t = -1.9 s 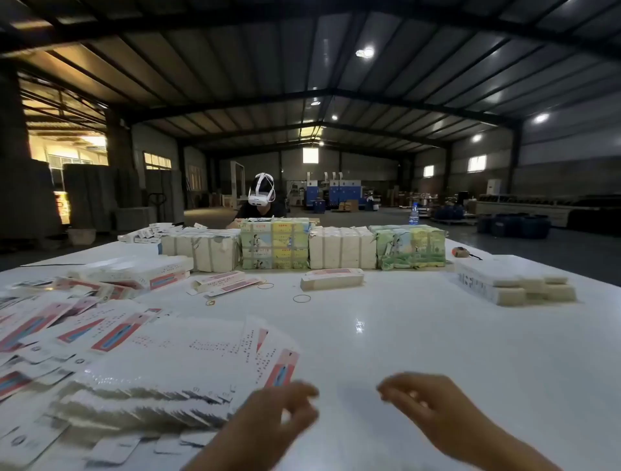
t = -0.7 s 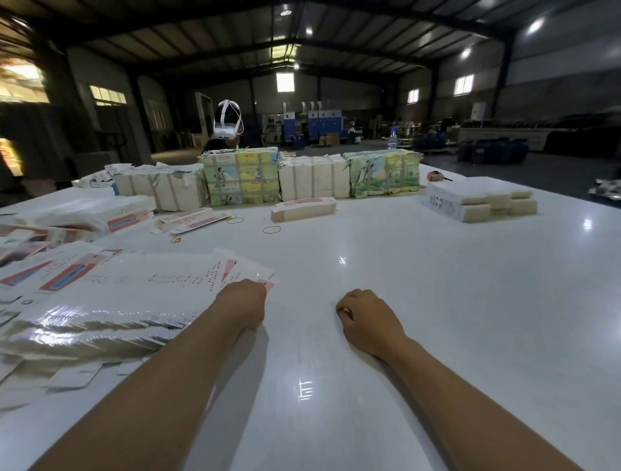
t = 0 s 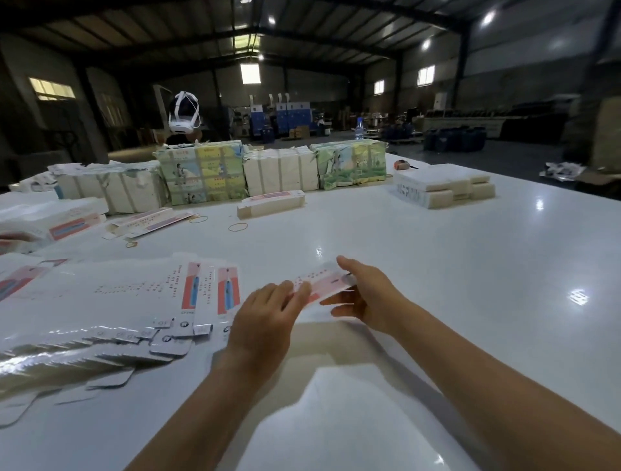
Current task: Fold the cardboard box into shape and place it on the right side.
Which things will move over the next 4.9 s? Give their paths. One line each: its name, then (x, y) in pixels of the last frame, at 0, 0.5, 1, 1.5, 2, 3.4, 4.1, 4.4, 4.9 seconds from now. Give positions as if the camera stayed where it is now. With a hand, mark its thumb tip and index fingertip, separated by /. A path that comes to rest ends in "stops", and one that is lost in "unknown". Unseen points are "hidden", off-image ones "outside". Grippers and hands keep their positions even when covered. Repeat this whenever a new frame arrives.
white and pink toothbrush carton: (301, 291) (293, 311) (291, 315) (284, 307) (283, 308) (293, 319) (285, 314) (270, 328) (267, 338)
left hand: (289, 326)/(299, 290) (329, 336)/(292, 277) (321, 348)/(294, 283) (318, 320)/(294, 276) (321, 318)/(292, 281) (313, 336)/(291, 291) (307, 333)/(286, 282) (312, 339)/(292, 289) (315, 327)/(291, 295)
right hand: (334, 258)/(324, 278) (327, 290)/(315, 291) (336, 306)/(325, 292) (345, 268)/(343, 275) (334, 301)/(310, 287) (311, 299)/(309, 273) (322, 284)/(310, 276) (333, 289)/(321, 303) (332, 304)/(330, 317)

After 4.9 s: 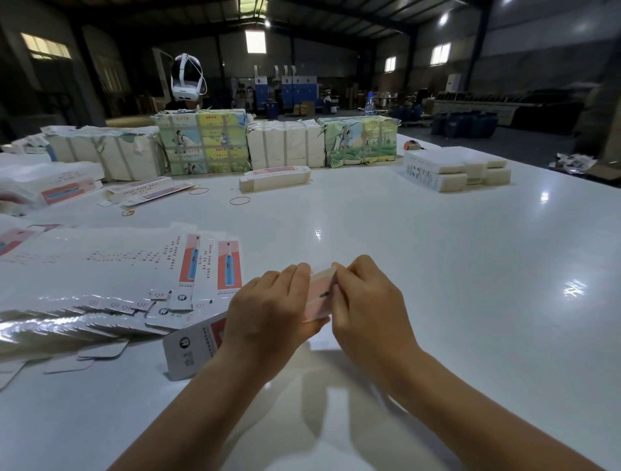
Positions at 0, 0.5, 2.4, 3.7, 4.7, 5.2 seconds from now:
white and pink toothbrush carton: (267, 316) (269, 326) outside stops
white and pink toothbrush carton: (224, 267) (224, 267) (224, 267) (254, 265) (291, 311) (303, 307)
left hand: (321, 308)/(296, 273) (334, 320)/(304, 283) unknown
right hand: (342, 285)/(338, 298) (344, 266)/(336, 280) unknown

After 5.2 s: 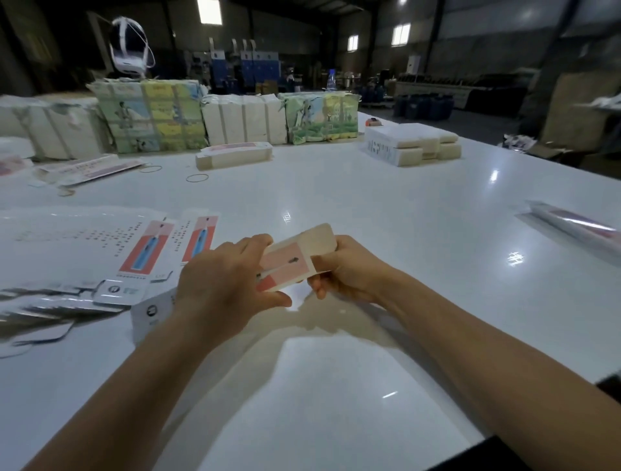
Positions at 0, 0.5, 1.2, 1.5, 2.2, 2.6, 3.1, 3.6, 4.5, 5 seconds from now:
white and pink toothbrush carton: (262, 274) (249, 252) (255, 266) (252, 276) (255, 274) (259, 275) (254, 270) (248, 274) (252, 286) (596, 180)
left hand: (286, 305)/(267, 252) (269, 279)/(244, 242) (283, 283)/(259, 252) (282, 297)/(259, 256) (287, 288)/(262, 249) (286, 296)/(255, 268) (282, 293)/(255, 255) (273, 303)/(249, 252) (287, 288)/(261, 268) (277, 292)/(273, 273)
right hand: (300, 266)/(289, 263) (335, 219)/(332, 222) (297, 245)/(288, 249) (295, 262)/(282, 233) (289, 246)/(307, 228) (298, 246)/(290, 249) (300, 226)/(288, 228) (305, 232)/(290, 231) (281, 292)/(258, 238) (610, 203)/(607, 189)

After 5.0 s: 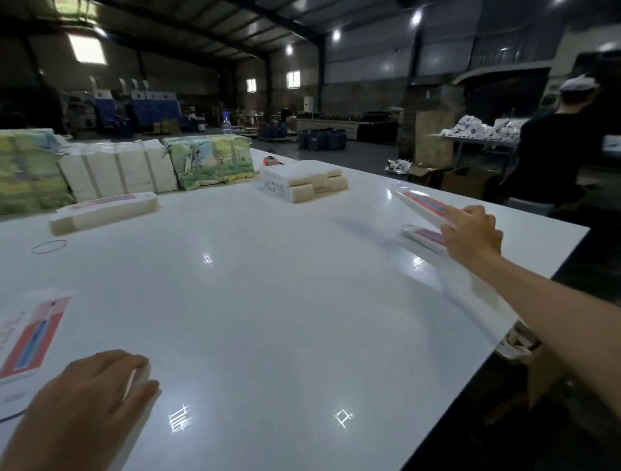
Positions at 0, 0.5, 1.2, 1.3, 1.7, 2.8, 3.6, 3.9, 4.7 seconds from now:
white and pink toothbrush carton: (435, 209) (434, 248) stops
white and pink toothbrush carton: (29, 342) (29, 342) (29, 342) (33, 341) (50, 332) (102, 387) (115, 388) (111, 390) (84, 378)
left hand: (148, 388)/(144, 361) (156, 384)/(148, 377) (117, 338)/(116, 331) (68, 313)/(31, 316) (69, 340)/outside (155, 396)/(120, 318) (162, 412)/(133, 341) (159, 416)/(130, 345) (140, 383)/(102, 341)
right hand: (450, 224)/(447, 212) (389, 213)/(387, 198) (174, 346)/(170, 344) (172, 346)/(167, 345) (167, 342)/(160, 342) (172, 326)/(156, 335) (188, 342)/(180, 327) (172, 351)/(168, 333) (168, 333)/(151, 328)

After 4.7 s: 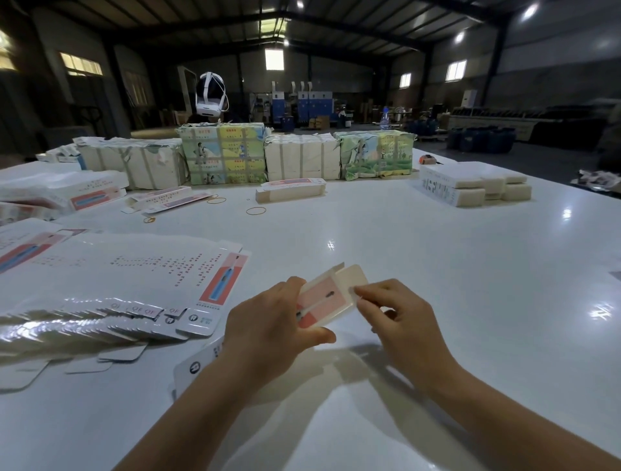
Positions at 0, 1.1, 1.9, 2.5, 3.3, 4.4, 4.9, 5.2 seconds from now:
white and pink toothbrush carton: (296, 313) (307, 326) (303, 325) (309, 331) (307, 331) (309, 336) (619, 255) outside
left hand: (336, 332)/(311, 289) (351, 339)/(325, 295) (343, 331)/(320, 287) (347, 332)/(326, 276) (349, 322)/(318, 276) (317, 362)/(313, 315) unknown
right hand: (359, 300)/(348, 291) (355, 317)/(332, 300) (353, 291)/(342, 309) (359, 287)/(348, 298) (366, 292)/(360, 297) (339, 346)/(324, 280) (608, 274)/(611, 244) outside

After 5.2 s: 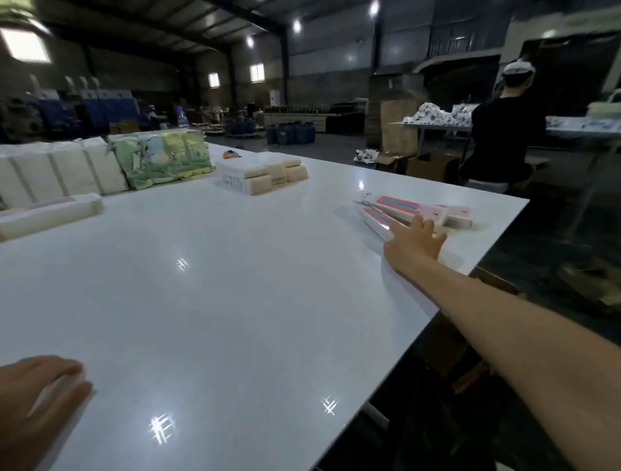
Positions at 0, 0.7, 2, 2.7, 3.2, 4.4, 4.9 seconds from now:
white and pink toothbrush carton: (383, 221) (365, 235) stops
white and pink toothbrush carton: outside outside (20, 374) outside outside outside outside
right hand: (393, 242)/(394, 221) (87, 355)/(95, 347) (116, 308)/(122, 310) (80, 329)/(77, 310) (70, 320)/(86, 293) (73, 304)/(90, 278) (56, 326)/(31, 314)

